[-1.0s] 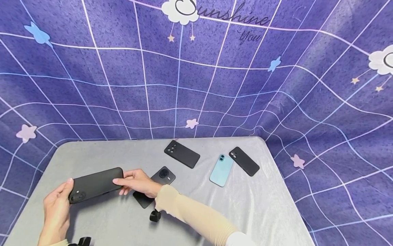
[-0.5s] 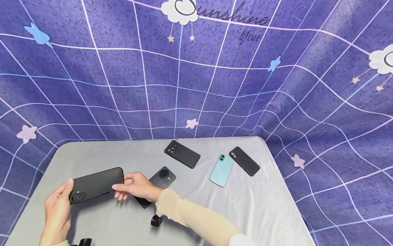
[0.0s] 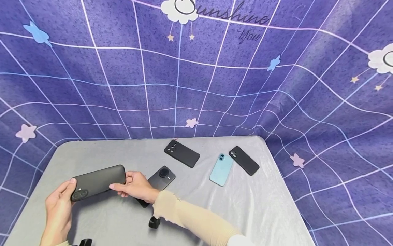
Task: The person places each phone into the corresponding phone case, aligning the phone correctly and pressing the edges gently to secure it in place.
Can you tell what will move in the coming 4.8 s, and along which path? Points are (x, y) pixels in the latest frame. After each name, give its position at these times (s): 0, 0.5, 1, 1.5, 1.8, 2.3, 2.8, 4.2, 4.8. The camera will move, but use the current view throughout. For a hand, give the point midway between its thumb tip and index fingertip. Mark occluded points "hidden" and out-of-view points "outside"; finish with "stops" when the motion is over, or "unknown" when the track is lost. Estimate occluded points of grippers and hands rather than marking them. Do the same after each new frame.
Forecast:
phone in a black case: (98, 182) (102, 177) (105, 175) (104, 175) (103, 176) (101, 176) stops
left hand: (74, 179) (82, 179) (87, 178) (85, 179) (84, 179) (82, 180) stops
right hand: (111, 186) (112, 180) (115, 178) (112, 178) stops

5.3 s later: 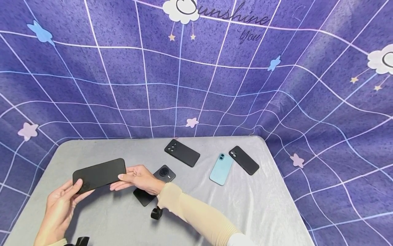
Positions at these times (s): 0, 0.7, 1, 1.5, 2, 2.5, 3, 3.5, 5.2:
phone in a black case: (99, 176) (98, 176) (99, 176) (99, 176) (102, 178) (104, 181) (105, 187) (106, 188) (104, 191)
left hand: (80, 178) (78, 177) (77, 179) (77, 179) (81, 180) (81, 182) (86, 183) (89, 182) (83, 184)

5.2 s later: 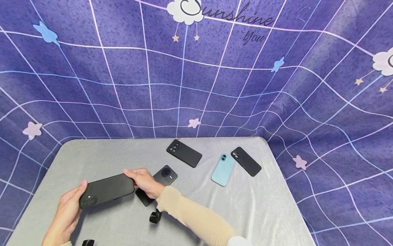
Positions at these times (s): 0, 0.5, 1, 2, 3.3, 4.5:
phone in a black case: (107, 191) (107, 185) (103, 185) (98, 196) (101, 194) (101, 194)
left hand: (86, 184) (87, 185) (79, 184) (87, 176) (96, 172) (97, 173)
right hand: (118, 175) (117, 176) (116, 185) (105, 211) (102, 209) (101, 209)

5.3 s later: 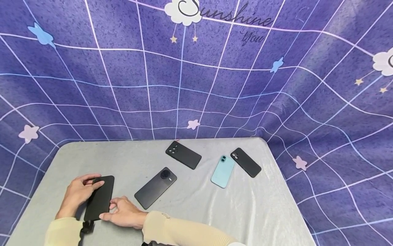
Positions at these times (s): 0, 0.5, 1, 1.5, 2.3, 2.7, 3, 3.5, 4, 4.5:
left hand: (97, 177) (98, 177) (97, 182) (106, 190) (141, 185) (143, 182) (143, 181) (146, 185) stops
right hand: (101, 210) (102, 211) (113, 226) (148, 216) (181, 182) (183, 164) (185, 152) (182, 155) stops

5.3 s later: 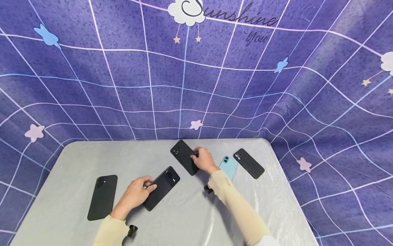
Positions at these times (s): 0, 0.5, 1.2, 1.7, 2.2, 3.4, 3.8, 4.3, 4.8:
gray phone with round camera: (159, 189) (160, 189) (159, 192) (158, 196) (157, 200) (152, 194) (155, 192) (156, 190) (160, 190)
black case with round four-hole camera cutout: (186, 157) (187, 160) (187, 164) (187, 170) (189, 176) (193, 179) (192, 177) (189, 176) (178, 182)
left hand: (151, 184) (152, 185) (152, 189) (149, 191) (146, 196) (143, 194) (144, 191) (145, 189) (151, 189)
right hand: (188, 154) (189, 158) (189, 164) (189, 169) (191, 175) (195, 178) (194, 176) (191, 175) (181, 180)

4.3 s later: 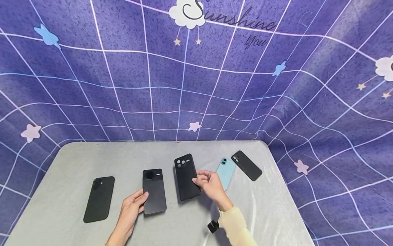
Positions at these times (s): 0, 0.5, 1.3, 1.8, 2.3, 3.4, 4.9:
black case with round four-hole camera cutout: (187, 177) (176, 183) (169, 185) (169, 186) (168, 187) stops
left hand: (143, 190) (149, 190) (151, 189) (152, 189) (154, 189) (155, 189) (160, 191)
right hand: (189, 177) (179, 182) (172, 184) (172, 187) (170, 189) stops

